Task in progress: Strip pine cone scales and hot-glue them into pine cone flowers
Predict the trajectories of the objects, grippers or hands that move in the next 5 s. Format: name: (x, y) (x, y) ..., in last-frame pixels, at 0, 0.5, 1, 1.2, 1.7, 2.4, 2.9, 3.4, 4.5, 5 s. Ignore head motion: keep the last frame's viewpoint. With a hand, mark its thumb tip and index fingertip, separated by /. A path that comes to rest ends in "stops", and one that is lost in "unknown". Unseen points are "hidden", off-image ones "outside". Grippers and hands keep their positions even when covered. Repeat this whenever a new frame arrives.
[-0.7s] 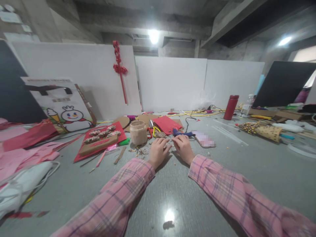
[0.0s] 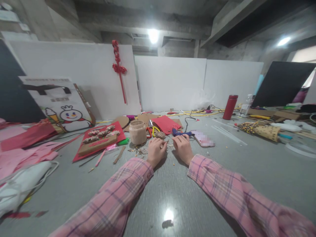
brown pine cone flower: hidden hidden (163, 148) (163, 148) (164, 142) (161, 142) (161, 141) (162, 141) (168, 144) (168, 142)
left hand: (167, 143)/(166, 147) (166, 142)/(167, 145) (158, 140)/(158, 141) (161, 144)/(154, 142) (166, 144)/(165, 141) (164, 143)/(160, 139) (162, 144)/(160, 135) (163, 144)/(161, 136) (168, 146)/(168, 142) (166, 144)/(163, 139)

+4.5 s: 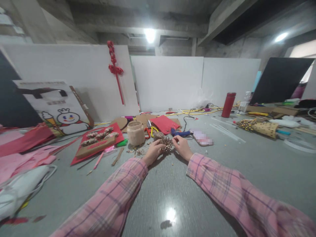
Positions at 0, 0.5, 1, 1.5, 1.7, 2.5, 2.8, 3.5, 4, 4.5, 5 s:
small pine cone scale: (172, 139) (173, 138) (172, 139) (172, 139) (172, 139) (172, 139) (172, 139) (173, 138) (167, 140) (148, 134) hidden
left hand: (167, 146)/(167, 142) (165, 144)/(161, 139) (163, 143)/(160, 140) (160, 140)/(161, 139) (163, 142)/(163, 139) (164, 145)/(161, 140) (164, 144)/(161, 139) (168, 145)/(165, 145) (167, 143)/(168, 144) (149, 135)/(150, 137) (143, 135)/(145, 136)
right hand: (173, 139)/(172, 143) (173, 139)/(173, 142) (173, 140)/(172, 143) (173, 140)/(172, 143) (172, 141)/(171, 143) (173, 140)/(172, 142) (173, 140)/(173, 142) (175, 138)/(174, 140) (168, 142)/(168, 143) (156, 130)/(155, 131) (147, 131)/(147, 129)

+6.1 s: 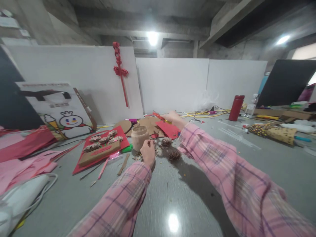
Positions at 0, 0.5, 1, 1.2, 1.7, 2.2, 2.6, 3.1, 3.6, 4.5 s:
red and yellow scissors: (162, 118) (190, 129) (177, 127) (176, 128) (177, 128) (177, 128) (180, 128) (182, 131) (184, 134) (182, 139)
small pine cone scale: (153, 141) (171, 139) hidden hidden hidden hidden hidden (170, 137) (168, 134) (168, 134)
left hand: (153, 141)/(154, 142) (170, 142)/(169, 143) (172, 135)/(172, 136) (173, 137)/(173, 137) (173, 144)/(171, 145) unknown
right hand: (160, 119)/(164, 122) (184, 138)/(185, 138) (170, 139)/(173, 134) (172, 138)/(175, 135) (172, 142)/(174, 137) (172, 140)/(175, 138) (175, 137)/(179, 136) unknown

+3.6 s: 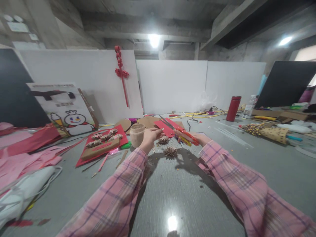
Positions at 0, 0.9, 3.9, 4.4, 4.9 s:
red and yellow scissors: (178, 131) (176, 135) hidden hidden (155, 130)
small pine cone scale: (162, 130) (163, 131) (155, 132) stops
left hand: (164, 131)/(163, 131) (164, 132)/(164, 131) (157, 132)/(157, 133) (152, 135)/(153, 136) (155, 134)/(155, 136)
right hand: (173, 132)/(175, 135) (172, 140)/(177, 143) unknown

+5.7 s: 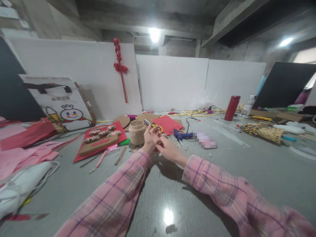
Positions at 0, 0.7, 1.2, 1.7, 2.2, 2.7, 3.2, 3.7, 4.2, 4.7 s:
left hand: (150, 124)/(158, 127) (159, 157)/(159, 157) (154, 141)/(158, 140) (168, 147)/(168, 141) (172, 150)/(168, 142) (172, 151)/(168, 142) (168, 148)/(167, 145) stops
right hand: (156, 147)/(156, 148) (176, 141)/(175, 141) (178, 144)/(175, 144) (177, 146)/(180, 141) (178, 144)/(179, 141) (180, 142)/(179, 143) (179, 144)/(176, 143) (179, 144)/(177, 144) (177, 146)/(173, 146) (177, 146)/(173, 146)

